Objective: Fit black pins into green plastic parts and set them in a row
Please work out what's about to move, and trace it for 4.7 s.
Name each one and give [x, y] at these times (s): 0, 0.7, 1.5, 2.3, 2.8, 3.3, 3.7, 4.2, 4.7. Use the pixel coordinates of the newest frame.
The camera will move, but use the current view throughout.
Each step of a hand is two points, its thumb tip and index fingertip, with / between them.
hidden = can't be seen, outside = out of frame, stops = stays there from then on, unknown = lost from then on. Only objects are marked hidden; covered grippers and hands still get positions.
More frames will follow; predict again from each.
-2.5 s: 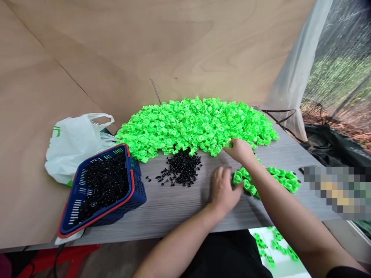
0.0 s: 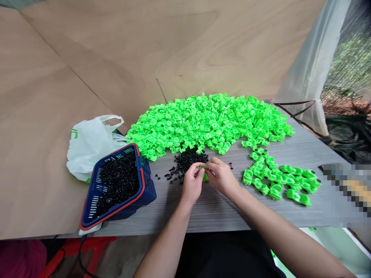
green plastic part: [205, 173] [204, 171] [193, 171] [198, 171] [197, 171] [200, 172] stops
black pin: [231, 165] [231, 165] hidden [210, 167] [201, 168] [202, 170] hidden hidden hidden
left hand: [205, 169]/[206, 165] [204, 169]/[203, 166] [199, 169]/[195, 163] [202, 170]/[194, 175] [204, 170]/[200, 165] [206, 173]/[202, 166] [206, 173]/[204, 164] [200, 169]/[201, 164] [199, 168]/[201, 164]
right hand: [208, 169]/[203, 171] [207, 170]/[206, 166] [248, 161]/[247, 158] [212, 164]/[215, 165] [204, 170]/[204, 168] [205, 171]/[203, 170] stops

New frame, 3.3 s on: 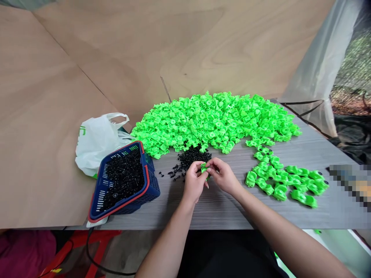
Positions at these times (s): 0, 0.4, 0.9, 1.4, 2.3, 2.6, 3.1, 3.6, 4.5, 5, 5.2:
green plastic part: [204, 169] [206, 169] [205, 170] [205, 169] [210, 171] [234, 162] [240, 162] [246, 163] stops
green plastic part: hidden hidden hidden hidden hidden hidden [219, 148] [197, 153] [205, 169] stops
black pin: hidden hidden hidden hidden hidden hidden hidden [212, 153] [208, 163] [207, 164] hidden
left hand: [210, 171]/[206, 164] [210, 171]/[208, 162] [204, 166]/[205, 162] [202, 166]/[205, 162] [208, 168]/[210, 162] [218, 161]/[220, 154] [230, 158]/[229, 153] [198, 155]/[193, 153] [207, 167]/[206, 159] [210, 171]/[208, 160] [206, 165]/[208, 161]
right hand: [208, 169]/[207, 168] [211, 168]/[208, 169] [211, 169]/[208, 167] [210, 169]/[208, 167] [212, 169]/[207, 167] [235, 164]/[233, 158] [235, 166]/[233, 159] [215, 156]/[211, 151] [210, 164]/[209, 164] [210, 166]/[208, 169] [210, 166]/[207, 169]

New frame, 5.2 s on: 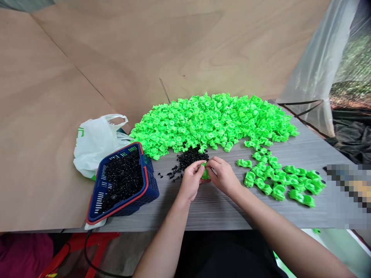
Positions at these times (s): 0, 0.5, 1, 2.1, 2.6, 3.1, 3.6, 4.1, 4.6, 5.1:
green plastic part: [205, 171] [205, 169] [206, 169] [195, 169] [198, 172] [200, 171] [202, 169] stops
left hand: [205, 166]/[207, 161] [206, 167]/[206, 161] [206, 167]/[207, 161] [199, 167]/[194, 165] [202, 167]/[194, 170] [204, 168]/[201, 161] stops
right hand: [208, 167]/[206, 170] [208, 168]/[208, 166] [209, 168]/[209, 167] [209, 173]/[208, 171] [212, 167]/[209, 166] [210, 162]/[208, 160] [207, 168]/[205, 167] [207, 169]/[206, 168] stops

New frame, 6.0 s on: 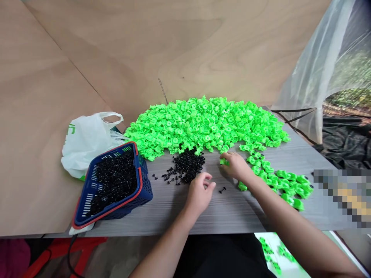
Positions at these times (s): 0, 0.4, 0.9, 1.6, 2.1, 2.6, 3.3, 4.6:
green plastic part: [224, 161] [228, 163] [233, 166] stops
green plastic part: hidden [224, 153] [211, 161] [195, 172] [199, 177] [201, 175] [201, 178] [202, 179]
black pin: [222, 189] [222, 189] [222, 189] [222, 190] [212, 173] [206, 178] [206, 174] hidden
left hand: [215, 183]/[213, 179] [222, 193]/[224, 186] [211, 185]/[208, 173] [203, 172]/[197, 170] [207, 180]/[200, 175] [204, 176]/[197, 170] [203, 175]/[202, 168] [202, 173]/[202, 169]
right hand: [223, 165]/[220, 159] [223, 159]/[225, 153] [209, 164]/[212, 162] [228, 193]/[224, 192] [213, 173]/[213, 174] [207, 175]/[209, 176] [208, 174]/[207, 173] [207, 176]/[206, 173]

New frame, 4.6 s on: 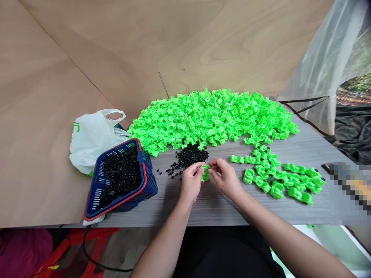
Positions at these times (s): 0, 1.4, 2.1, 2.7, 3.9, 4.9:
green plastic part: [205, 173] [195, 172] [198, 168] [201, 169] stops
left hand: [205, 167]/[205, 163] [200, 172]/[196, 163] [203, 170]/[201, 160] [206, 170]/[204, 160] [203, 170]/[207, 162] [201, 170]/[206, 164]
right hand: [210, 170]/[209, 167] [205, 163]/[207, 163] [206, 163]/[207, 163] [205, 167]/[204, 168] stops

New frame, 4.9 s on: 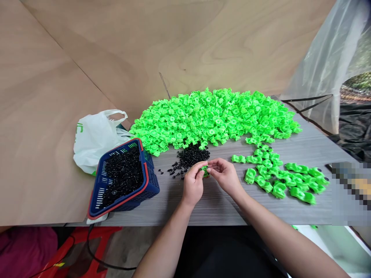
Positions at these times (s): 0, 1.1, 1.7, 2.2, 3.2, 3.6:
green plastic part: [205, 170] [208, 172] [233, 166] [239, 166] stops
green plastic part: hidden hidden [162, 143] [166, 142] [182, 153] [200, 165]
black pin: hidden hidden hidden [205, 174] [205, 174] [204, 163]
left hand: [203, 170]/[208, 163] [211, 170]/[208, 169] [173, 146]/[167, 138] [169, 141]/[168, 140] [183, 154]/[181, 146] [203, 167]/[202, 156]
right hand: [207, 169]/[208, 165] [212, 169]/[207, 168] [236, 169]/[233, 163] [207, 175]/[204, 172] [207, 174]/[208, 174] [205, 163]/[205, 162]

